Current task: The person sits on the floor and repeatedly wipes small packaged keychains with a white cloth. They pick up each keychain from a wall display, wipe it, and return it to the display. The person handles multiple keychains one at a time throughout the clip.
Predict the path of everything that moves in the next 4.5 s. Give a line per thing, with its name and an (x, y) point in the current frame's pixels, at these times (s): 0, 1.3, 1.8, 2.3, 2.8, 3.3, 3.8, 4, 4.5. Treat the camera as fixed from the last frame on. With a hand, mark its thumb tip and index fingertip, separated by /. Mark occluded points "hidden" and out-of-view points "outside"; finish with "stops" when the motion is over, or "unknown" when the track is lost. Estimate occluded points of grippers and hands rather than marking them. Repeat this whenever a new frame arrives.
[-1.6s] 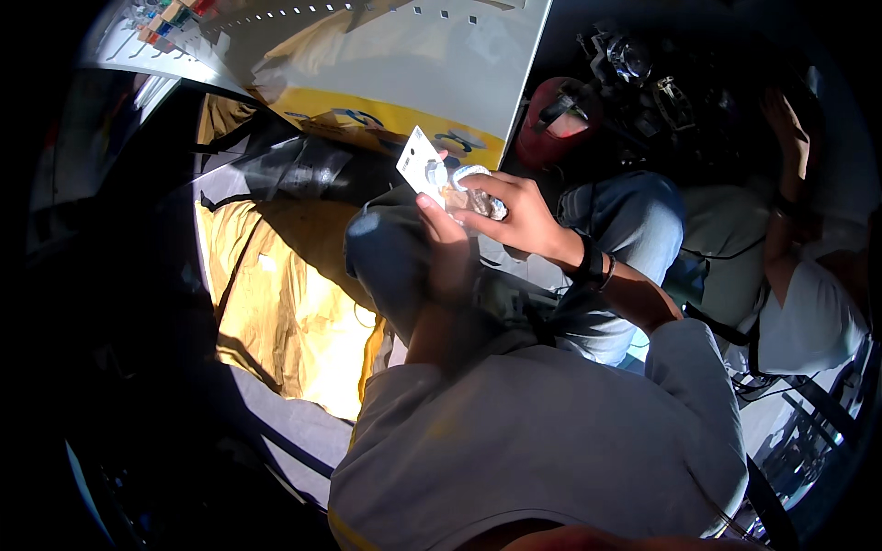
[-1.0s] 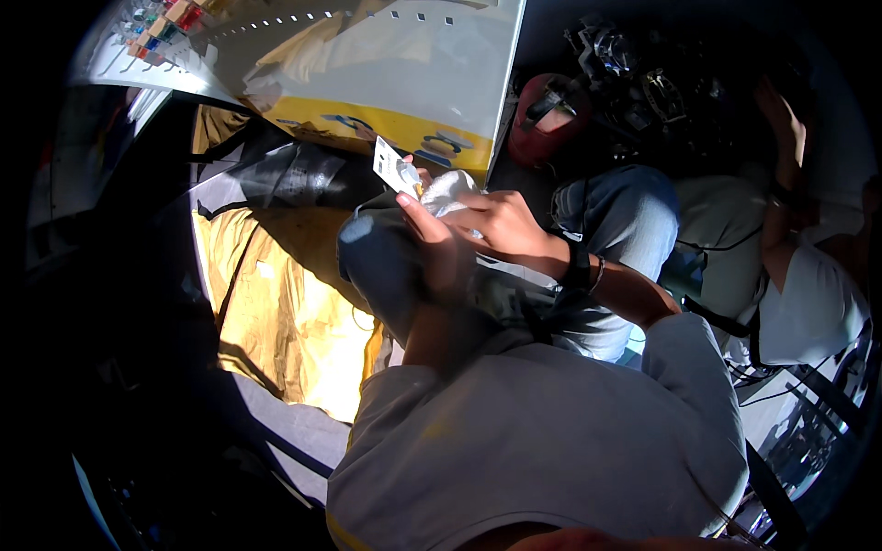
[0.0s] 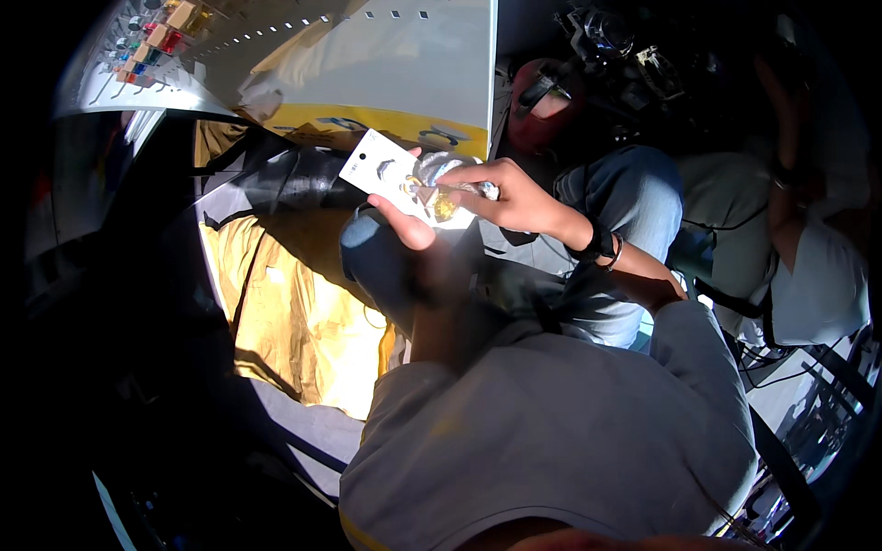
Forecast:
yellow charm in white card package: (404, 182) (390, 179) (388, 186) (409, 151) (368, 165) (368, 119) hidden hidden hidden
white cloth: (455, 179) (463, 203) (447, 205) (455, 201) (477, 225) (464, 244) (484, 245) (484, 245) (479, 240)
left hand: (357, 204)/(376, 156) (360, 200)/(385, 159) (352, 197)/(394, 157) (388, 174)/(425, 144) (324, 175)/(386, 133) (394, 164)/(303, 117) unknown
right hand: (453, 199)/(440, 183) (452, 221)/(440, 213) (448, 230)/(431, 203) (445, 197)/(439, 180) (441, 202)/(435, 190) (423, 236)/(421, 217) (440, 225)/(438, 216) stops

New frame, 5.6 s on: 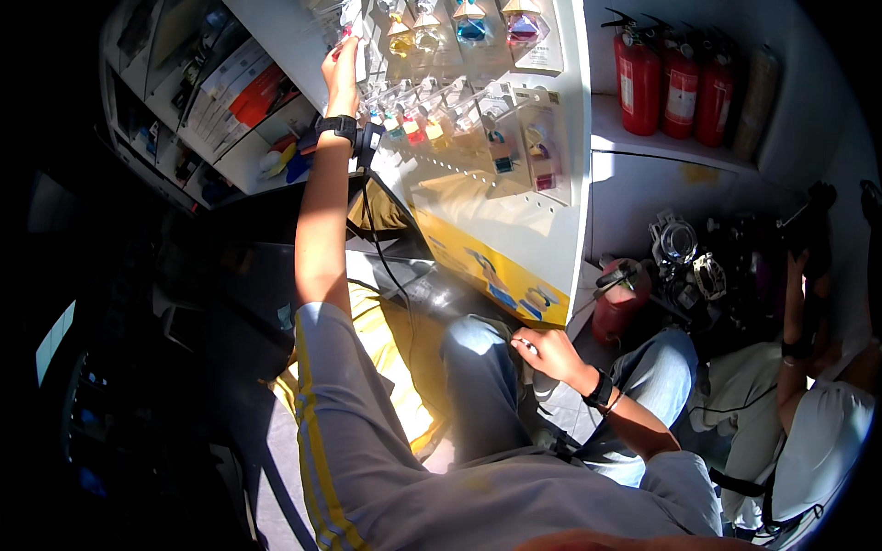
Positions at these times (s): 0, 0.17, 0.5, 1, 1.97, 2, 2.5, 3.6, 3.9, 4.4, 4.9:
red charm in white card package: (349, 30) (331, 40) (300, 48) (448, 272) (524, 280) (528, 274) (538, 305) (567, 314) (576, 326) (568, 323) (561, 317)
white cloth: (537, 372) (538, 375) (539, 371) (548, 339) (593, 268) (598, 266) (564, 291) (558, 294) (569, 285) (574, 288) (585, 296)
left hand: (353, 37)/(356, 39) (333, 43)/(338, 48) (299, 48)/(313, 54) (447, 287)/(437, 263) (521, 303)/(504, 276) (523, 295)/(506, 271) (545, 317)/(534, 290) (549, 297)/(574, 291) (557, 297)/(584, 290) (558, 291)/(581, 302) (543, 288)/(575, 301)
right hand: (519, 344)/(518, 342) (518, 343)/(519, 340) (520, 341)/(519, 338) (549, 309)/(542, 306) (642, 234)/(624, 204) (652, 226)/(635, 192) (559, 279)/(561, 243) (561, 316)/(542, 294) (581, 299)/(555, 283) (578, 299)/(552, 284) (579, 282)/(571, 283)

